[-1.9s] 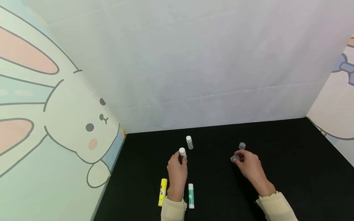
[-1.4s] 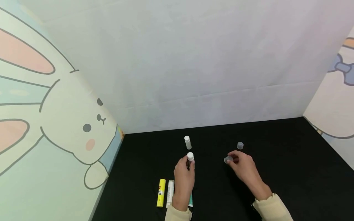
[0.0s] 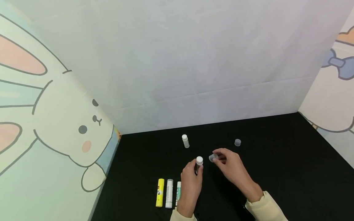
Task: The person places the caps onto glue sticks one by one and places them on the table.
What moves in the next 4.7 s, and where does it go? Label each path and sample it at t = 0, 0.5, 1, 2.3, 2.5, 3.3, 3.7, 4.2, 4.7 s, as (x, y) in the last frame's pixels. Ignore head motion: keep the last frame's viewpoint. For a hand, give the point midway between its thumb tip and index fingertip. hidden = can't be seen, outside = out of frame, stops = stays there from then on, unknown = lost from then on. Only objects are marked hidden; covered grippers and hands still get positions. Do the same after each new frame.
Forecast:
white glue stick: (199, 164) (200, 166) (200, 167) (203, 169) (204, 169) (205, 173) (207, 173) (208, 175) (208, 177)
clear plastic cap: (213, 158) (211, 159) (209, 159) (209, 161) (209, 162) (210, 165) (210, 167) (211, 170) (211, 173)
left hand: (203, 166) (204, 167) (204, 169) (208, 170) (208, 171) (209, 174) (211, 176) (213, 178) (214, 181)
right hand: (215, 158) (213, 159) (211, 160) (210, 162) (209, 163) (209, 166) (208, 169) (209, 174) (209, 177)

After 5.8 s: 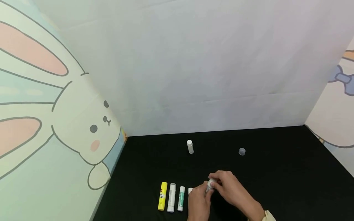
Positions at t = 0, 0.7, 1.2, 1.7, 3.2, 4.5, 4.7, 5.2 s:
white glue stick: (209, 187) (203, 193) (199, 191) (197, 191) (198, 201) stops
clear plastic cap: (212, 182) (204, 185) (200, 187) stops
left hand: (214, 193) (203, 196) (202, 200) (199, 199) (186, 155) (189, 146) stops
right hand: (211, 185) (202, 187) (198, 190) (196, 191) (235, 159) (243, 150) stops

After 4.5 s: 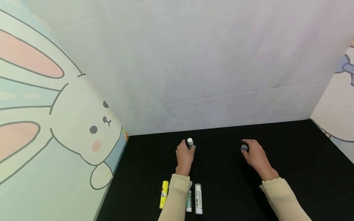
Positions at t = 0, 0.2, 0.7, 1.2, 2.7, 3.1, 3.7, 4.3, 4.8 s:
white glue stick: (190, 144) (190, 144) (190, 144) (192, 145) (199, 153) (202, 158) (207, 165) (210, 171) (211, 175)
clear plastic cap: (244, 148) (244, 148) (243, 148) (243, 150) (234, 151) (230, 153) (224, 157) (219, 163) (218, 168)
left hand: (190, 144) (192, 145) (192, 146) (194, 147) (201, 155) (205, 159) (211, 166) (215, 173) (216, 177)
right hand: (245, 147) (244, 148) (244, 147) (245, 150) (237, 151) (234, 153) (227, 157) (221, 163) (220, 169)

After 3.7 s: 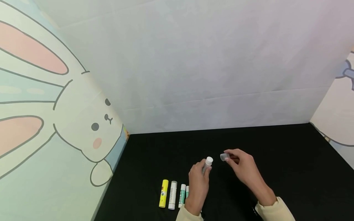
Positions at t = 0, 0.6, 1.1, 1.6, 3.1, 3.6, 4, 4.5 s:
white glue stick: (207, 165) (210, 171) (211, 174) (212, 180) (215, 190) (216, 193) stops
clear plastic cap: (224, 157) (219, 163) (219, 168) (218, 173) (218, 185) (218, 187) (218, 188) (215, 186)
left hand: (211, 166) (215, 173) (216, 177) (217, 183) (221, 195) (221, 197) (221, 198) (218, 199)
right hand: (227, 157) (221, 163) (220, 169) (219, 174) (216, 189) (217, 194) (217, 193) (214, 188)

